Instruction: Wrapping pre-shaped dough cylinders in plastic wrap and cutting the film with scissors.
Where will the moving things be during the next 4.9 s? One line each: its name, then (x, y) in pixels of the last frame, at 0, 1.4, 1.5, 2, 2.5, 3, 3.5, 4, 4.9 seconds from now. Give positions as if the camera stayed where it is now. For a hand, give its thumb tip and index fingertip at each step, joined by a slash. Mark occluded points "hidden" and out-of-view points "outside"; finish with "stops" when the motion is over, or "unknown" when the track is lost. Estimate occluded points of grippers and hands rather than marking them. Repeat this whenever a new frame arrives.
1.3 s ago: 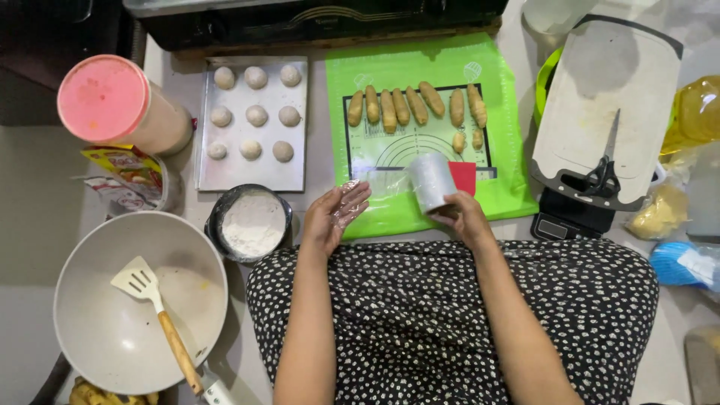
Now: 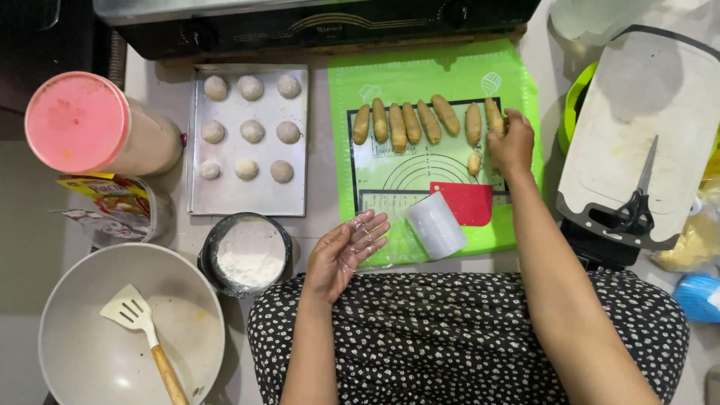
long dough cylinder: (494, 118) (302, 379) (302, 380) outside outside (297, 385) (295, 391) (298, 382) (293, 395)
left hand: (346, 225)/(368, 210) (278, 368)/(293, 331) (312, 375)/(295, 334) outside/(291, 359) outside/(289, 357) (270, 388)/(285, 351) (263, 390)/(283, 352) (264, 398)/(270, 361) (284, 389)/(277, 393)
right hand: (492, 136)/(506, 112) (324, 377)/(324, 343) (322, 377)/(321, 342) (325, 391)/(314, 365) (331, 382)/(296, 376) (320, 376)/(294, 366) (343, 386)/(317, 359) (338, 367)/(337, 368) (304, 352)/(302, 353)

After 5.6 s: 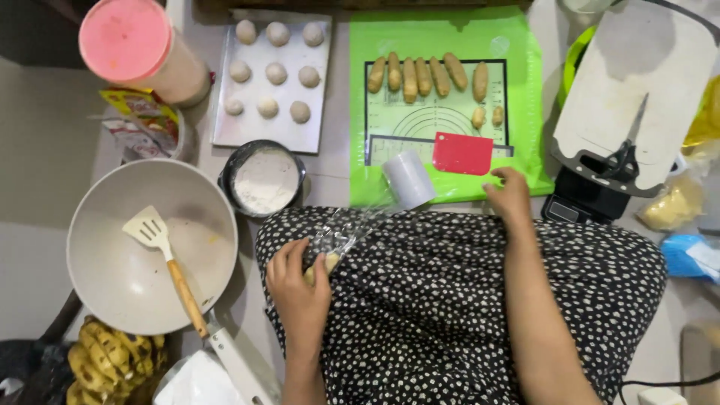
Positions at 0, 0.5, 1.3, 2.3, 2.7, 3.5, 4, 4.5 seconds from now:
long dough cylinder: (322, 267) (327, 267) (319, 267) (327, 270) (326, 301) (395, 276) (420, 256) (426, 254)
black-handled scissors: (628, 144) (633, 145) (425, 280) (368, 285) (365, 295) (379, 301) (393, 307) (393, 307)
left hand: (321, 260)/(308, 243) (332, 252)/(322, 235) (332, 273)/(297, 246) (338, 278)/(327, 263) (341, 299)/(336, 279) (399, 273)/(383, 249) (391, 237)/(396, 242) (412, 245)/(400, 226)
right hand: (489, 188)/(493, 176) (616, 166)/(640, 156) (429, 298)/(424, 298) (381, 284)/(380, 295) (380, 285)/(375, 299) (422, 270)/(404, 269) (420, 271)/(410, 243) (418, 270)/(415, 238)

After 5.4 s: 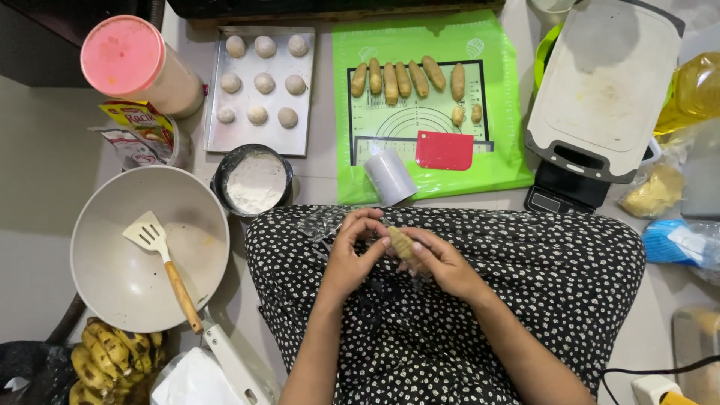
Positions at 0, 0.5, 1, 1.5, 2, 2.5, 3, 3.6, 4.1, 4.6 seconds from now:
long dough cylinder: (406, 249) (408, 250) (407, 244) (416, 254) (411, 259) (399, 252) (390, 246) (377, 242) stops
left hand: (391, 241)/(386, 237) (383, 241)/(379, 242) (383, 235)/(371, 223) (395, 247)/(397, 234) (394, 239)/(387, 238) (369, 229)/(361, 212) (369, 234)/(380, 230) (363, 231)/(364, 227) (378, 237)/(369, 222) (338, 235)/(364, 229)
right hand: (415, 248)/(399, 231) (414, 247)/(399, 232) (408, 254)/(401, 227) (415, 251)/(397, 234) (411, 258)/(393, 237) (403, 269)/(392, 241) (411, 259)/(394, 234) (404, 244)/(408, 245) (412, 240)/(415, 230) (398, 253)/(393, 240)

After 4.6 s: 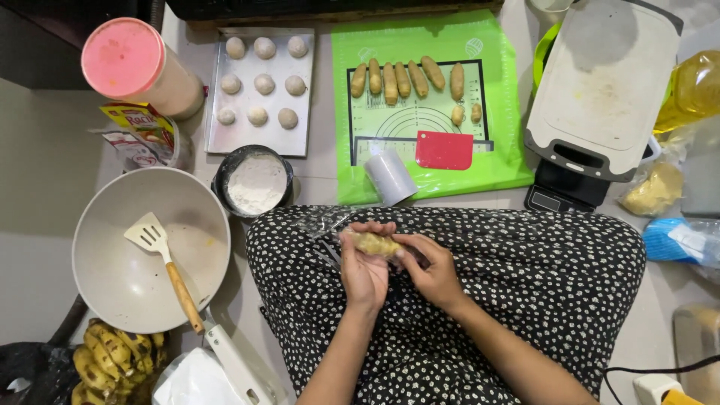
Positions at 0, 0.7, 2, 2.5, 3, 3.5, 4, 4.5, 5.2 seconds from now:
long dough cylinder: (377, 245) (377, 243) (580, 126) stops
left hand: (337, 235)/(363, 229) (338, 231)/(358, 231) (463, 216)/(470, 206) (361, 211)/(365, 200) (287, 250)/(280, 245) (303, 209)/(301, 218) (324, 193)/(332, 191) (345, 203)/(342, 181) (353, 204)/(341, 178)
right hand: (398, 252)/(392, 239) (406, 242)/(401, 235) (620, 138)/(628, 128) (468, 172)/(462, 166) (397, 211)/(392, 208) (331, 225)/(326, 209) (429, 163)/(432, 156) (471, 136)/(477, 113) (457, 137)/(467, 122)

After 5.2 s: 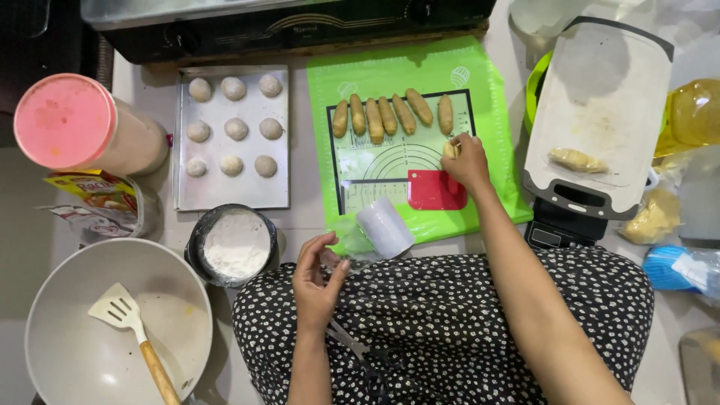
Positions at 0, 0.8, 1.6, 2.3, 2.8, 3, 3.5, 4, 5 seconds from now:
black-handled scissors: (361, 350) (361, 350) (361, 350) (361, 350) (361, 350) (361, 350) (365, 345) (375, 354) (373, 305)
pair of small dough pieces: (453, 149) (558, 123) stops
dough cylinder: (446, 114) (446, 114) (456, 108) (364, 264) (321, 291) (322, 278) (322, 274) (333, 270) (320, 297)
left hand: (348, 260)/(332, 233) (349, 274)/(331, 234) (353, 275)/(325, 224) (349, 295)/(320, 252) (328, 303)/(291, 265) (317, 291)/(290, 262) (313, 289)/(288, 258) (324, 287)/(298, 252) (308, 317)/(282, 286)
right hand: (445, 162)/(454, 145) (572, 129)/(573, 117) (455, 111)/(463, 109) (378, 277)/(368, 249) (338, 287)/(318, 279) (353, 307)/(349, 293) (386, 354)/(387, 342) (399, 373)/(383, 344) (403, 309)/(369, 318)

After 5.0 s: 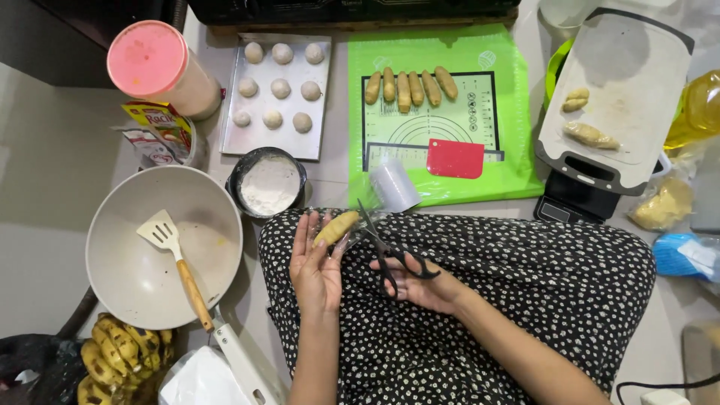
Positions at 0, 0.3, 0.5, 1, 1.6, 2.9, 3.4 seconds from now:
black-handled scissors: (381, 245) (370, 248) (361, 237) (339, 233) (328, 236) (353, 276) (353, 276)
dough cylinder: (335, 230) (323, 237) (322, 239) (309, 248) (299, 259) (426, 246) (429, 244)
left hand: (323, 243)/(304, 217) (313, 251)/(293, 226) (310, 255)/(291, 228) (298, 264)/(279, 236) (286, 278)/(269, 242) (416, 248)/(388, 208) (414, 255)/(403, 221)
right hand: (408, 252)/(376, 263) (387, 257)/(371, 264) (388, 235)/(355, 254) (363, 228)/(335, 250) (342, 249)/(347, 259) (450, 246)/(442, 230) (454, 245)/(445, 234)

